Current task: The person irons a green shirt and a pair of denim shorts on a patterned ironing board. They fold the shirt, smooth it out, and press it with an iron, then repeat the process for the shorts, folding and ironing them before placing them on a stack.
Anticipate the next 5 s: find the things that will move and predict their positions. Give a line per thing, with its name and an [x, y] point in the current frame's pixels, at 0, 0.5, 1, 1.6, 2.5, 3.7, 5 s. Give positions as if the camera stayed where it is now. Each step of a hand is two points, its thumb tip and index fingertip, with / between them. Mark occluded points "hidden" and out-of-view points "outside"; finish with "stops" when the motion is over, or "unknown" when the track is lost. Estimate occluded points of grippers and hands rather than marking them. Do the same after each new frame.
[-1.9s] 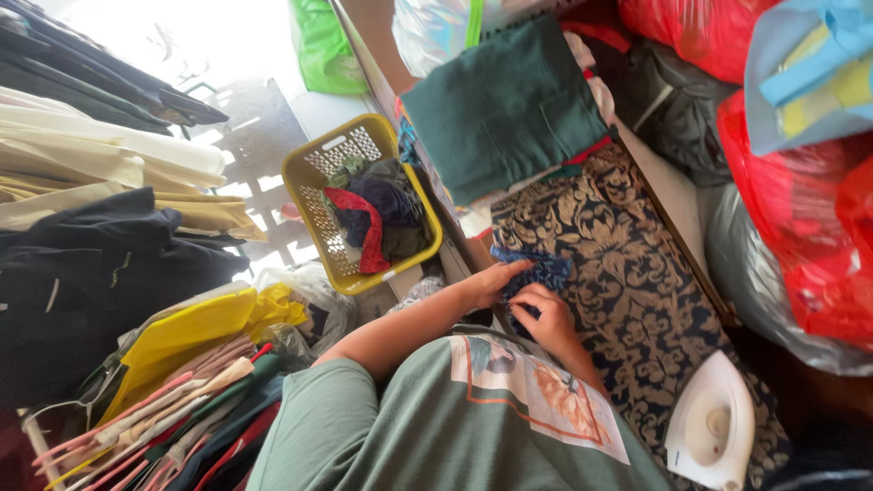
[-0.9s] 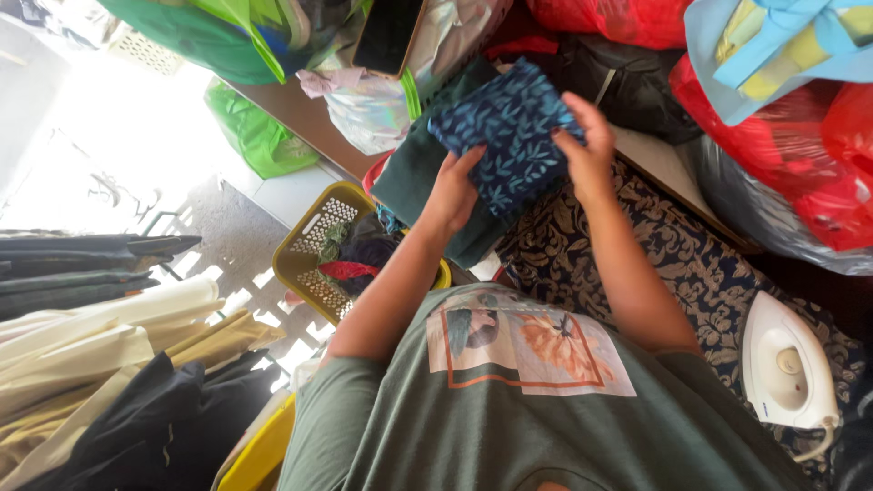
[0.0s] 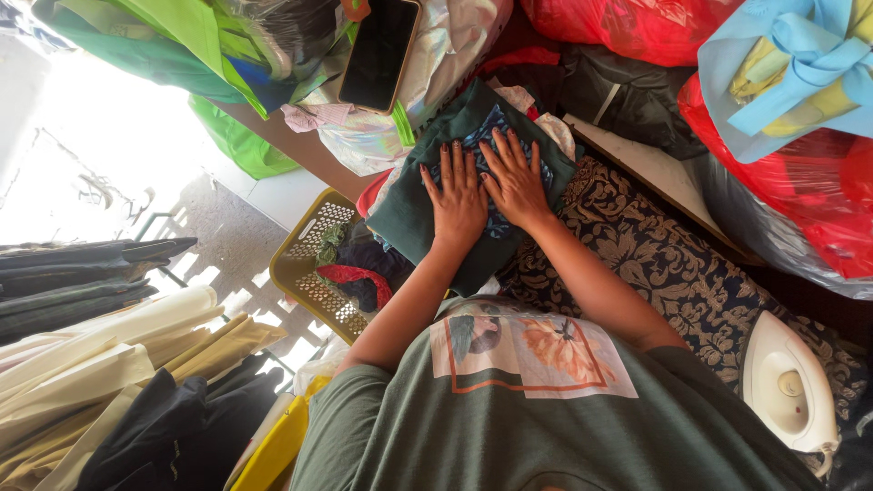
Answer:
folded blue leaf-print cloth: [496, 170] [494, 163] [453, 217] stops
olive green button-up shirt: [412, 297] [412, 297] [412, 297] [412, 297] [412, 297] [412, 297] [385, 351]
left hand: [481, 185]/[466, 151] [485, 180]/[468, 147] [501, 244]/[471, 208] [521, 316]/[491, 283] [494, 392]/[463, 375] [381, 438]/[381, 435] [374, 423]/[373, 418]
right hand: [484, 175]/[483, 144] [487, 171]/[487, 140] [544, 263]/[554, 236] [522, 253]/[527, 226] [504, 291]/[496, 267] [369, 360]/[366, 347] [348, 379]/[358, 377]

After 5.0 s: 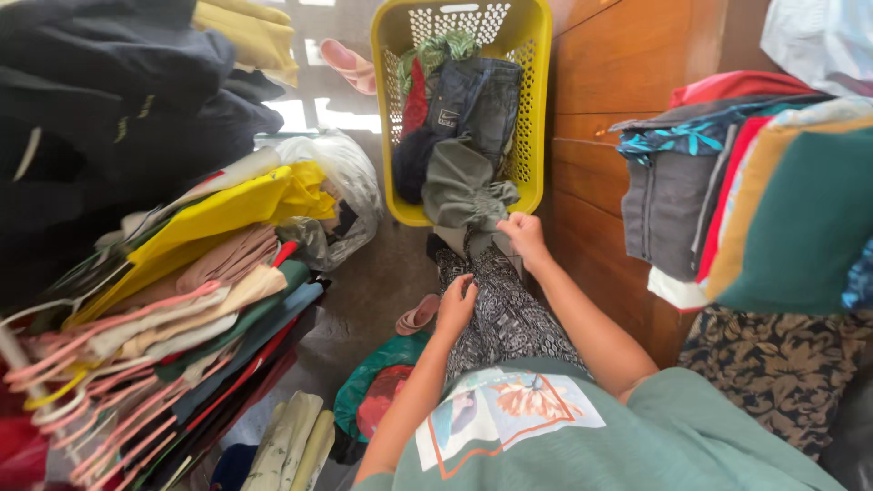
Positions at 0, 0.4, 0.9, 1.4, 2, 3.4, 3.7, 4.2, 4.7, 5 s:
olive green button-up shirt: [467, 195] [524, 180] [525, 258] [521, 265] [577, 310] [760, 318] [743, 287] [748, 285] [739, 279] [743, 348]
left hand: [474, 286]/[469, 276] [501, 301]/[475, 263] [502, 325]/[488, 297] [466, 371]/[474, 362] outside outside [842, 460]/outside [855, 467]/outside [849, 463]/outside outside
right hand: [496, 222]/[512, 233] [551, 288]/[582, 300] outside outside outside/[722, 484] outside outside outside outside outside

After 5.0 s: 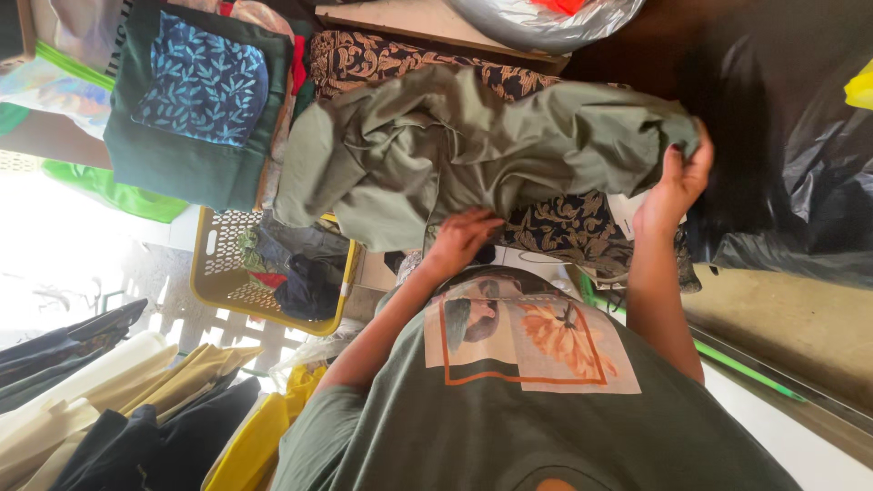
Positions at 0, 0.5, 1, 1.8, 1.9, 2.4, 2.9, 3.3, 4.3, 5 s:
olive green button-up shirt: [457, 153] [423, 167] [390, 175] [401, 175] [378, 176] [393, 161] [400, 164] [398, 165] [392, 184] [405, 193]
left hand: [486, 237]/[497, 221] [414, 206]/[417, 185] [306, 192]/[293, 165] [248, 134]/[255, 133] [214, 88]/[220, 94] [333, 240]/[333, 222] [364, 271]/[364, 234] [352, 234]/[351, 226] [265, 223]/[248, 201] [320, 254]/[325, 236]
right hand: [672, 149]/[696, 127] [501, 207]/[515, 171] [421, 231]/[428, 194] [449, 209]/[449, 204] [457, 203]/[457, 196] [466, 259]/[473, 236] [455, 234]/[455, 228] [471, 225]/[486, 205] [550, 247]/[556, 238] [531, 265]/[536, 247]

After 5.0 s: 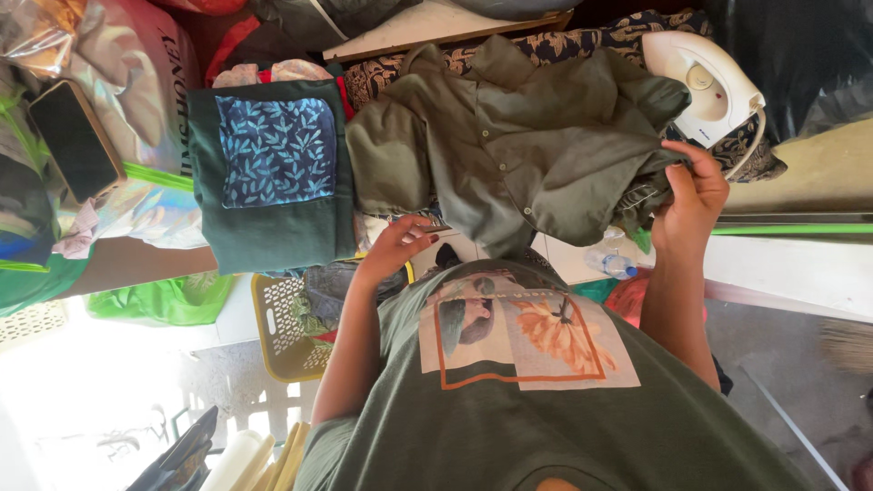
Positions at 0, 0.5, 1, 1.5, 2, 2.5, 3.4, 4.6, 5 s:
olive green button-up shirt: [511, 143] [521, 141] [524, 121] [517, 104] [526, 97] [536, 95] [539, 92] [601, 19] [549, 80]
left hand: [432, 239]/[429, 224] [463, 243]/[454, 226] [478, 246]/[460, 228] [481, 214]/[482, 209] [472, 158]/[458, 142] [502, 147]/[516, 124] [517, 118]/[506, 90] outside [409, 181]/[428, 154]
right hand: [671, 166]/[671, 145] [675, 162]/[676, 140] [701, 147]/[701, 125] [705, 116]/[700, 98] [691, 112]/[686, 99] [691, 128]/[686, 118] [687, 136]/[682, 123] outside [768, 139]/[760, 113]

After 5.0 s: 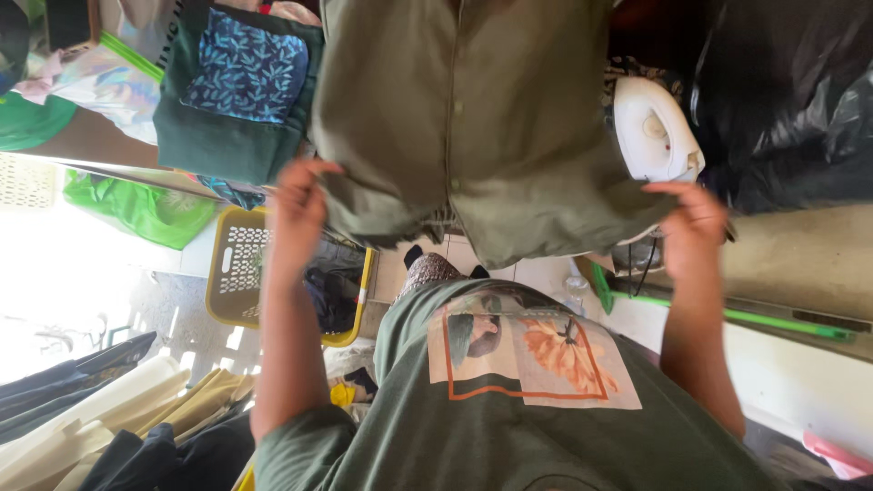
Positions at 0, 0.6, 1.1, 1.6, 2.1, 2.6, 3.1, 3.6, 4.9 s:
olive green button-up shirt: [471, 123] [476, 116] [481, 122] [502, 130] [489, 143] [468, 149] [480, 141] [489, 128] [507, 110]
left hand: [314, 194]/[335, 172] [389, 208]/[386, 198] [391, 189]/[382, 179] [389, 190]/[385, 181] [380, 171]/[389, 179] [333, 181]/[319, 191] [365, 181]/[354, 154] [383, 184]/[376, 159] [474, 190]/[466, 165]
right hand: [664, 221]/[660, 196] [574, 182]/[589, 168] [579, 185]/[590, 178] [626, 206]/[634, 192] [494, 203]/[496, 181] [490, 214]/[495, 194] [470, 188]/[483, 159] [561, 179]/[581, 159] [638, 110]/[644, 101]

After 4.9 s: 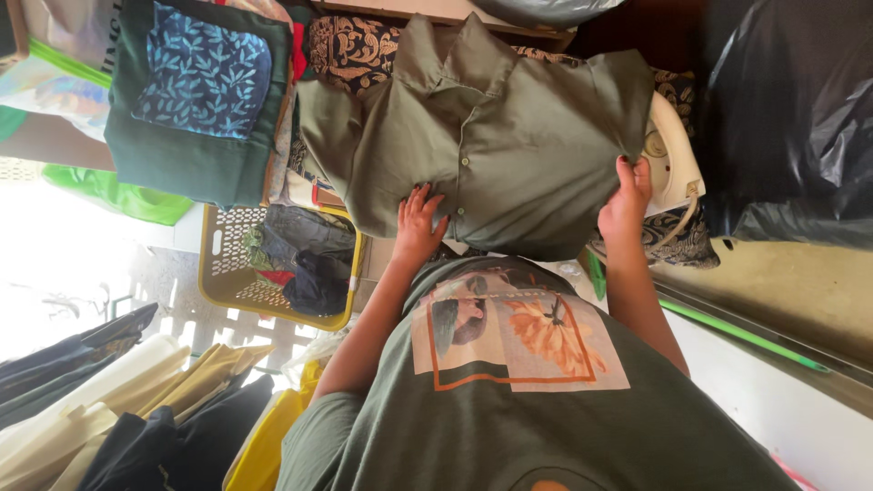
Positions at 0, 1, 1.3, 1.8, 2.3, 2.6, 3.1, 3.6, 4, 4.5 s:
olive green button-up shirt: [484, 143] [424, 168] [402, 182] [470, 194] [447, 218] [421, 75] [450, 146] [453, 111] [445, 123] [456, 134]
left hand: [445, 219]/[439, 194] [379, 178]/[385, 182] [319, 181]/[321, 178] [317, 203]/[310, 176] [239, 144]/[227, 139] [31, 82]/outside [328, 261]/[336, 248] [346, 146]/[351, 148] [338, 185]/[330, 193] [347, 198]/[321, 183]
right hand: [615, 160]/[622, 151] [524, 246]/[519, 221] [542, 228]/[538, 217] [655, 220]/[658, 196] [670, 147]/[669, 122] [747, 64]/[757, 38] [605, 238]/[577, 226] [590, 154]/[595, 142] [587, 158]/[599, 151] [590, 180]/[608, 166]

